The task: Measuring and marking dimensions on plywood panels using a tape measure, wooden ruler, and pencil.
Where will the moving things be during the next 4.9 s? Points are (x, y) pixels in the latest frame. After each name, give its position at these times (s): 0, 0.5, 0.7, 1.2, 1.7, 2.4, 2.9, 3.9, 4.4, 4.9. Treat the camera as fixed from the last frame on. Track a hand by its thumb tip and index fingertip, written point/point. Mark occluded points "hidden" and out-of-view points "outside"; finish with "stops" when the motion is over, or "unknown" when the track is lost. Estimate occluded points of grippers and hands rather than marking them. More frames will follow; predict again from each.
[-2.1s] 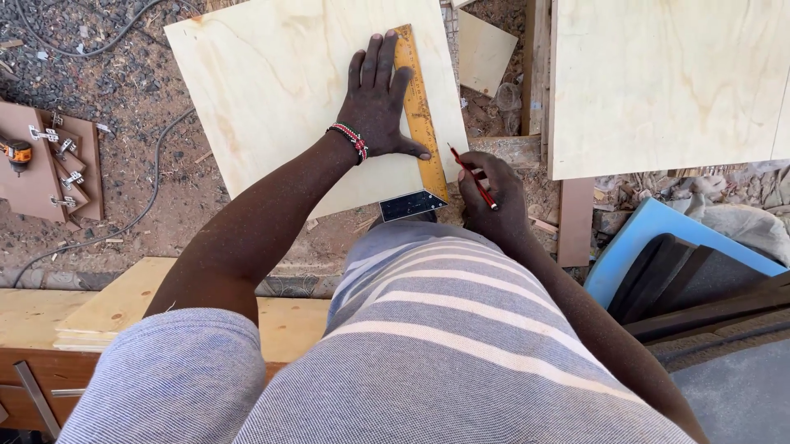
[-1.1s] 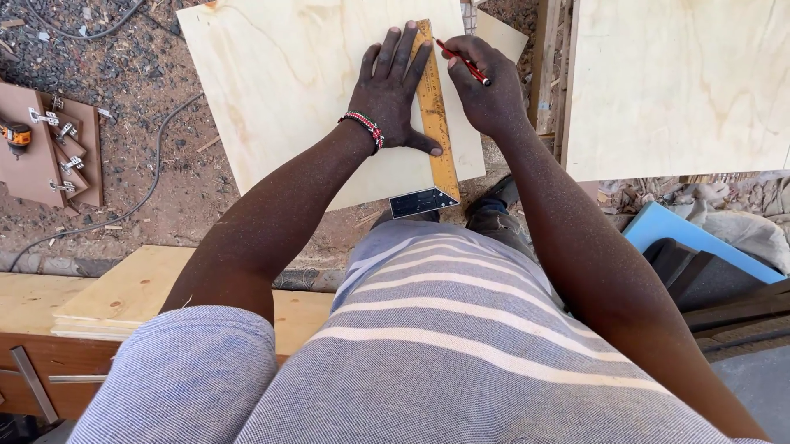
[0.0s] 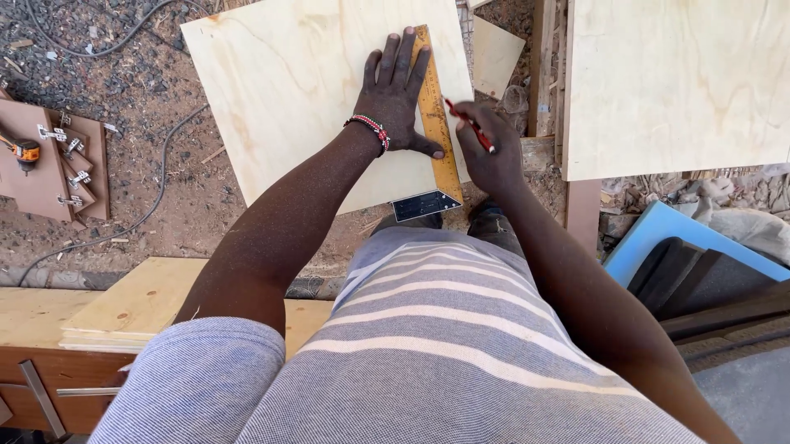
red pencil: (470, 126) (473, 116) (502, 213) (477, 190) (541, 200) (720, 209) (716, 193) (613, 124) (274, 242) (195, 274)
try square with yellow blade: (436, 123) (434, 123) (435, 121) (436, 118) (550, 101) (662, 146) (676, 130) (710, 85) hidden hidden
left hand: (446, 158)/(425, 47) (446, 158)/(426, 45) (448, 157)/(429, 45) (449, 148)/(427, 48) (500, 177)/(513, 170) (658, 241)/(642, 208) (649, 221)/(627, 209) (373, 312)/(375, 307) (309, 367)/(312, 359) (282, 371)/(285, 362)
right hand: (461, 123)/(452, 113) (463, 111)/(451, 107) (491, 208)/(478, 201) (454, 180)/(454, 200) (540, 162)/(519, 205) (684, 213)/(679, 235) (675, 197)/(667, 212) (588, 136)/(624, 166) (245, 237)/(280, 247) (168, 270)/(203, 282)

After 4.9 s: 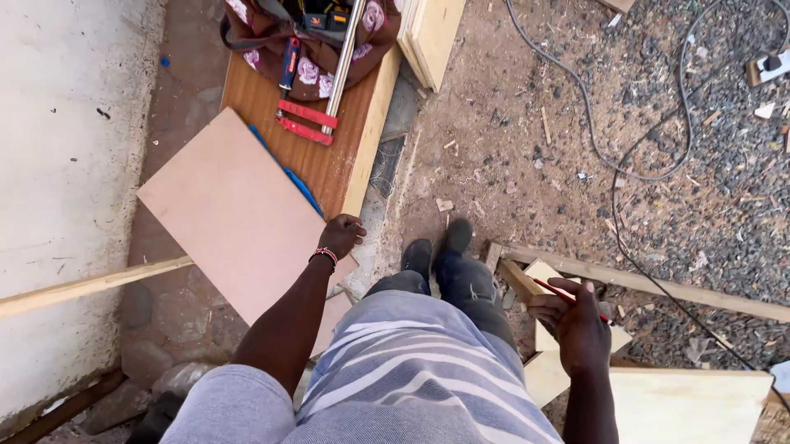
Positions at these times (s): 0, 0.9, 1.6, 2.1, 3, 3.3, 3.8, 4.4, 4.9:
red pencil: (570, 300) hidden outside outside outside outside outside outside outside
pale plywood panel: hidden outside outside outside outside outside outside (399, 81) (384, 83)
yellowish plywood panel: (441, 37) (441, 37) (441, 37) outside outside outside outside outside outside
left hand: (355, 224)/(361, 225) (416, 38)/(418, 41) (423, 62)/(413, 48) (426, 42)/(403, 30) (432, 11)/(423, 32) outside (418, 27)/(427, 20) (383, 142)/(396, 136) (411, 114)/(400, 110)
right hand: (589, 281)/(548, 284) outside/(444, 17) outside outside outside outside/(464, 4) outside outside outside

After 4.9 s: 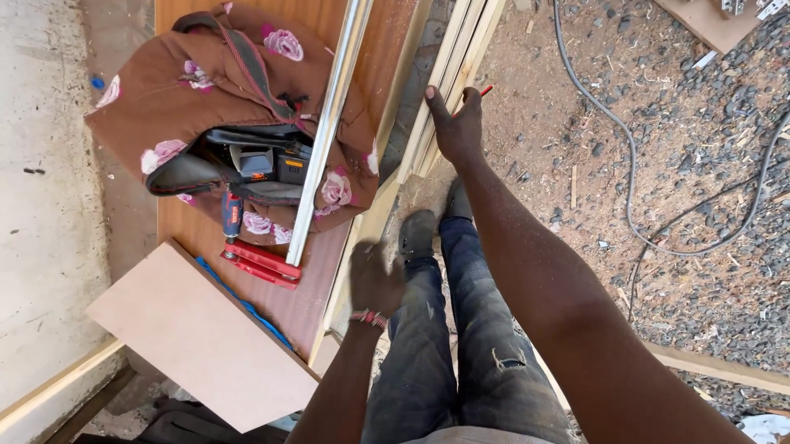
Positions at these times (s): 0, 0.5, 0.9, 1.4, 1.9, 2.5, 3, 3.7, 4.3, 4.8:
red pencil: (481, 94) (478, 101) (489, 116) (503, 107) (483, 103) (503, 257) (519, 375) outside outside outside
plywood panel with a row of knots: (456, 76) (457, 69) (478, 68) (440, 79) (385, 237) (369, 236) (397, 243) (432, 334) outside outside
pale plywood panel: (368, 234) (368, 234) (368, 234) (368, 234) (368, 234) (347, 248) (389, 252) (573, 295) outside outside
yellowish plywood panel: (472, 72) (474, 63) (503, 56) (489, 85) (474, 85) (457, 79) stops
yellowish plywood panel: (436, 80) (438, 72) (400, 86) stops
left hand: (398, 260)/(385, 244) (450, 192)/(420, 149) (456, 151)/(442, 145) (414, 150)/(407, 139) (365, 300)/(360, 283) (382, 310)/(339, 286) (396, 303)/(377, 278) (360, 374)/(394, 369) unknown
right hand: (423, 84)/(462, 89) (437, 92)/(463, 98) (471, 99)/(471, 108) (485, 105)/(479, 118) (461, 95)/(461, 101) (427, 235)/(441, 222) (497, 379)/(506, 362) outside outside outside

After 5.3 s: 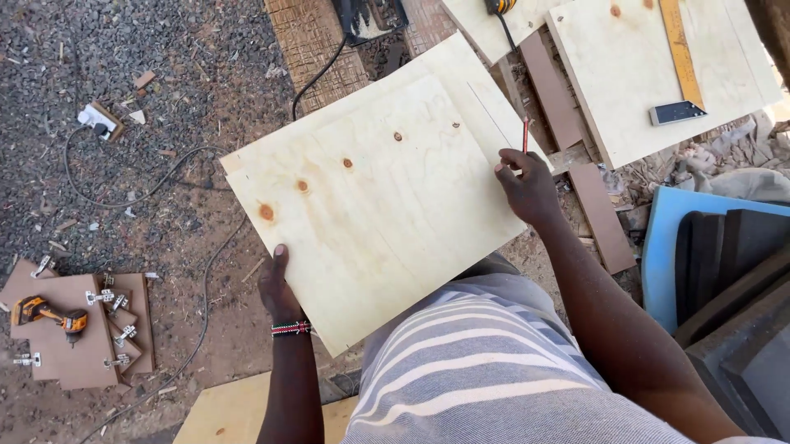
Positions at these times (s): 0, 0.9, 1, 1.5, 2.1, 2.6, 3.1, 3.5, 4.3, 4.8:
red pencil: (525, 143) outside (543, 9) (583, 160) (580, 158) (547, 139) (584, 130) (567, 171) (565, 184) (562, 185)
orange and black tape measure: (499, 5) (491, 7) (504, 64) (568, 226) (547, 233) (457, 237) (462, 251) stops
plywood panel with a row of knots: (377, 210) (417, 188) stops
pale plywood panel: (315, 117) (434, 251) stops
left hand: (281, 249)/(286, 243) (402, 189)/(385, 181) (466, 161)/(451, 153) (553, 203)/(556, 200) (577, 219)/(547, 214) (470, 228)/(462, 231) (467, 224)/(463, 227) (467, 226)/(459, 228) (462, 226)/(464, 222) (461, 224)/(461, 223)
right hand: (502, 161)/(500, 152) (482, 34)/outside (495, 90)/(514, 43) (588, 199)/(569, 187) (575, 185)/(571, 184) (542, 169)/(537, 167) (552, 176)/(564, 132) (557, 166)/(533, 173) (539, 191)/(533, 190) (536, 189)/(531, 188)

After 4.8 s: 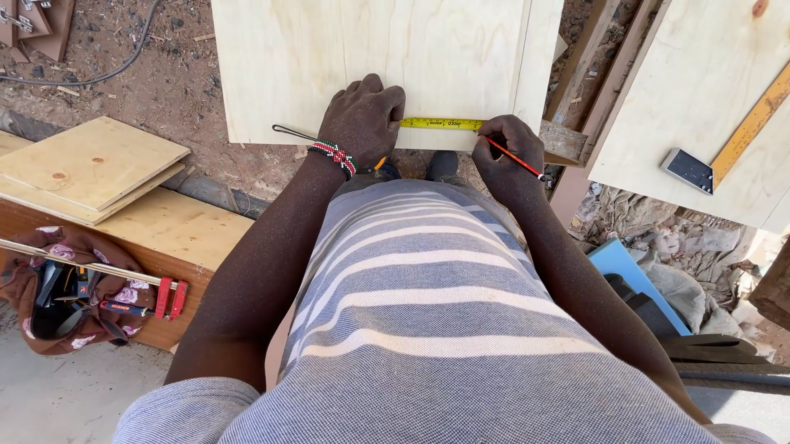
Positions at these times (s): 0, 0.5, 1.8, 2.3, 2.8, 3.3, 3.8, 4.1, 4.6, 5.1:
red pencil: (511, 155) (512, 158) (514, 145) (510, 88) (541, 138) (516, 133) (522, 143) (509, 142) stops
orange and black tape measure: (375, 148) (376, 147) (290, 190) (281, 148) (368, 158) (377, 142) stops
plywood panel with a row of knots: (367, 52) (367, 52) (379, 34) (367, 17) (362, 26) stops
left hand: (392, 120)/(392, 119) (390, 120)/(392, 119) (280, 134)/(288, 140) (272, 94)/(276, 99) (402, 137)/(397, 145) (415, 112)/(396, 121) stops
right hand: (485, 141)/(483, 136) (485, 142)/(481, 136) (479, 155)/(512, 105) (479, 98)/(505, 60) (512, 111)/(521, 105) (507, 113)/(511, 106) (496, 118)/(481, 113) (482, 124)/(485, 117) stops

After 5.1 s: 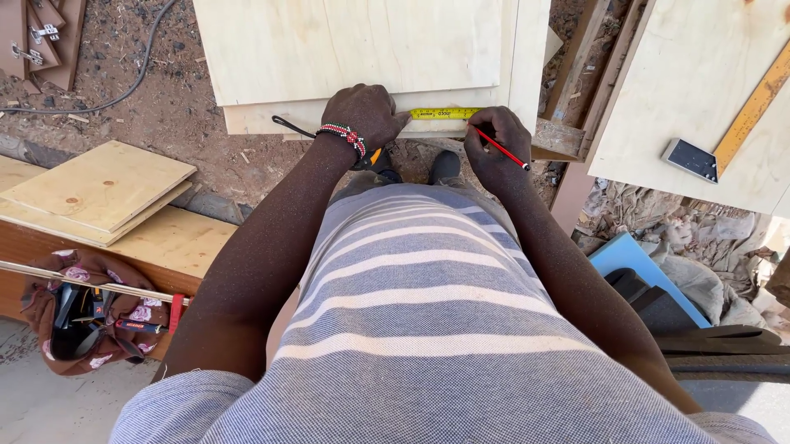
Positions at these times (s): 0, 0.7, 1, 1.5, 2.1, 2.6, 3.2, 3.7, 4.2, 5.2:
red pencil: (499, 146) (500, 146) (529, 158) (584, 160) (699, 170) (470, 124) (516, 128) (517, 92) (503, 95) (501, 102)
try square with yellow blade: (750, 113) (750, 113) (750, 113) (750, 113) (771, 96) outside (451, 21) (454, 24) (453, 25) (453, 18)
orange and black tape measure: (373, 148) (372, 151) (362, 162) (325, 108) (275, 11) (271, 35) stops
left hand: (405, 113)/(390, 124) (406, 113)/(390, 122) (419, 125)/(402, 149) (344, 82)/(329, 25) (305, 13)/outside (431, 105)/(464, 51) (443, 126)/(460, 47) (444, 123)/(469, 54) (442, 125)/(467, 54) (455, 81)/outside
right hand: (472, 125)/(471, 120) (472, 126)/(472, 122) (486, 140)/(487, 138) (587, 119)/(568, 115) (673, 145)/(725, 163) (437, 124)/(488, 85) (502, 103)/(493, 85) (492, 82)/(489, 79) (484, 84)/(487, 83) (482, 87)/(483, 86)

